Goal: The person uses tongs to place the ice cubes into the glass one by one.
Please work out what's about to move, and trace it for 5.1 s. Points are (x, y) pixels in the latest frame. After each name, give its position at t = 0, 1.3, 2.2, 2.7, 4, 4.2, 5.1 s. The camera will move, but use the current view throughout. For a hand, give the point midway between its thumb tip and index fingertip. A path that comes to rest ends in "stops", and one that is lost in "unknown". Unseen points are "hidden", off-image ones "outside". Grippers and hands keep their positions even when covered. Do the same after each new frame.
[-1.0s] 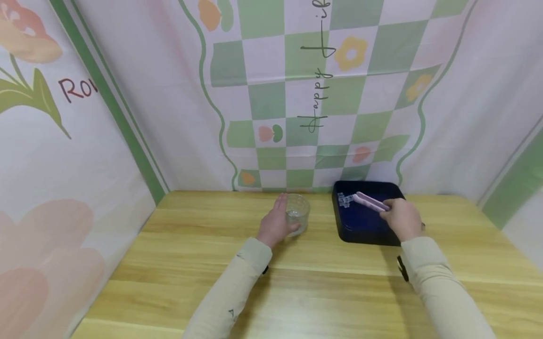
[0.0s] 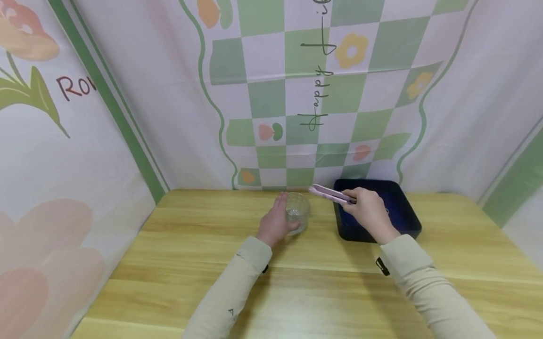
pink tongs: (334, 196) (320, 206) (360, 197) (362, 214) (361, 207) stops
clear ice cube: (312, 189) (300, 205) hidden hidden hidden hidden hidden
right hand: (354, 199) (341, 208) (381, 201) (382, 217) (381, 211) stops

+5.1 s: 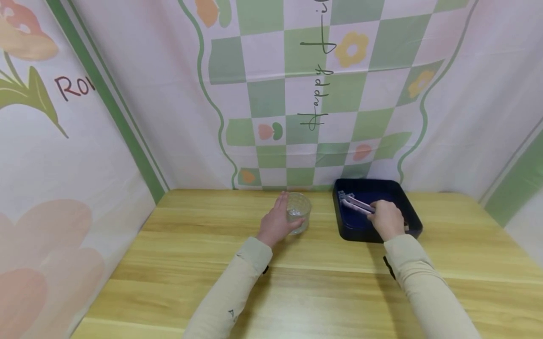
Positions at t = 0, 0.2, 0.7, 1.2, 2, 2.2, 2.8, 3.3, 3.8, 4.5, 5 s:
pink tongs: (361, 206) (361, 206) (364, 205) (371, 200) (344, 190) (329, 197) (319, 205) (321, 202) (358, 182) (369, 202) (366, 203)
clear ice cube: hidden (349, 197) (348, 198) (353, 195) (322, 184) (308, 191) (298, 203) hidden hidden hidden hidden
right hand: (380, 210) (380, 210) (383, 210) (391, 206) (364, 195) (351, 201) (338, 209) (342, 205) (379, 187) (390, 207) (386, 208)

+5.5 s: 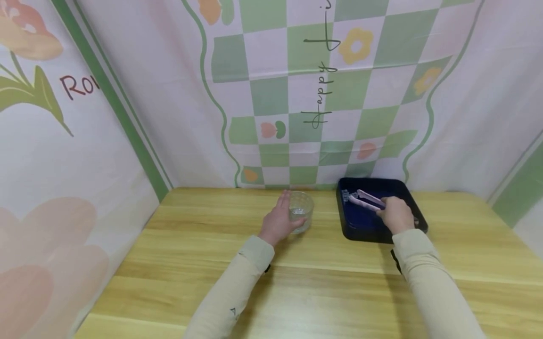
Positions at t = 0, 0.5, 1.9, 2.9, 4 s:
pink tongs: (369, 202) (372, 204) (375, 208) (376, 206) (357, 190)
clear ice cube: hidden (352, 201) (352, 201) (355, 202) (335, 183)
right hand: (391, 205) (393, 208) (397, 213) (399, 210) (380, 195)

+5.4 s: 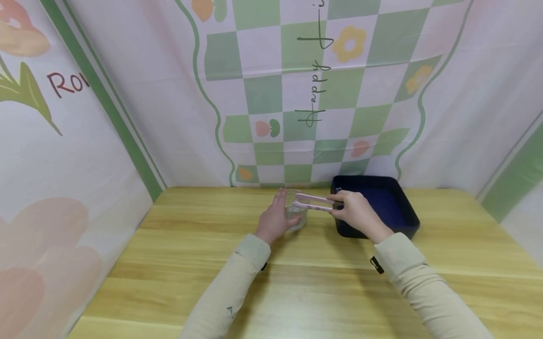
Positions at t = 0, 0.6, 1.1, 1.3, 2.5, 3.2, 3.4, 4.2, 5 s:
pink tongs: (317, 202) (339, 185) (364, 191) (366, 197) (361, 204) (363, 201) (364, 197) (345, 184) (318, 200)
clear ice cube: hidden hidden (345, 199) (345, 199) (344, 199) (345, 195) (346, 192) (325, 177) (296, 197)
right hand: (340, 205) (363, 190) (385, 196) (387, 203) (380, 209) (384, 206) (386, 203) (368, 189) (340, 203)

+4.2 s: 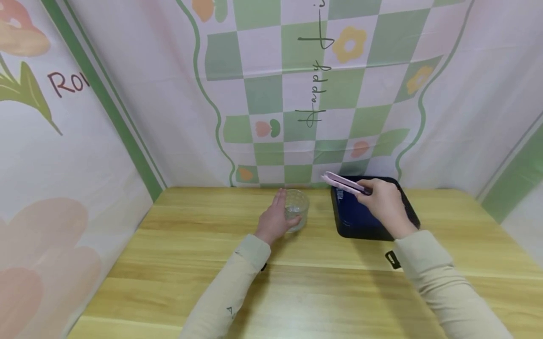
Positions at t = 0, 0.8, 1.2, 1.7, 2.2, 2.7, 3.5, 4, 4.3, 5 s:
pink tongs: (345, 185) (318, 201) (316, 202) (317, 204) (326, 190) (353, 182) (360, 199) (357, 202) stops
clear ice cube: (325, 177) (296, 197) (295, 201) (295, 201) hidden hidden hidden hidden hidden hidden
right hand: (368, 189) (340, 204) (338, 205) (338, 206) (348, 195) (374, 188) (381, 205) (376, 206) stops

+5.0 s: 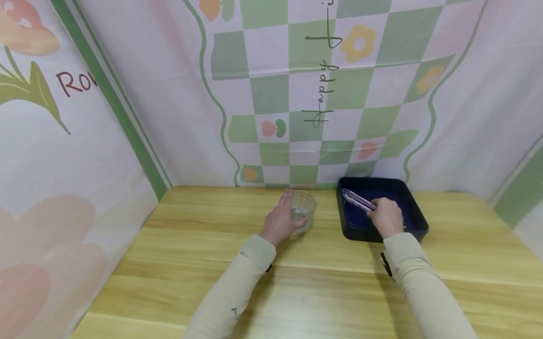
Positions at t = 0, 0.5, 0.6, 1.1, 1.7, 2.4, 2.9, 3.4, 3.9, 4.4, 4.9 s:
pink tongs: (361, 202) (363, 201) (364, 201) (369, 199) (371, 193) (344, 193) (329, 204) (326, 208) (324, 207) (336, 194) (360, 192)
clear ice cube: (346, 195) (347, 194) (349, 194) (352, 192) (352, 185) (321, 186) (306, 198) (303, 203) (302, 209) hidden hidden
right hand: (380, 208) (382, 207) (384, 206) (391, 205) (393, 199) (366, 198) (350, 207) (347, 210) (347, 211) (359, 200) (382, 198)

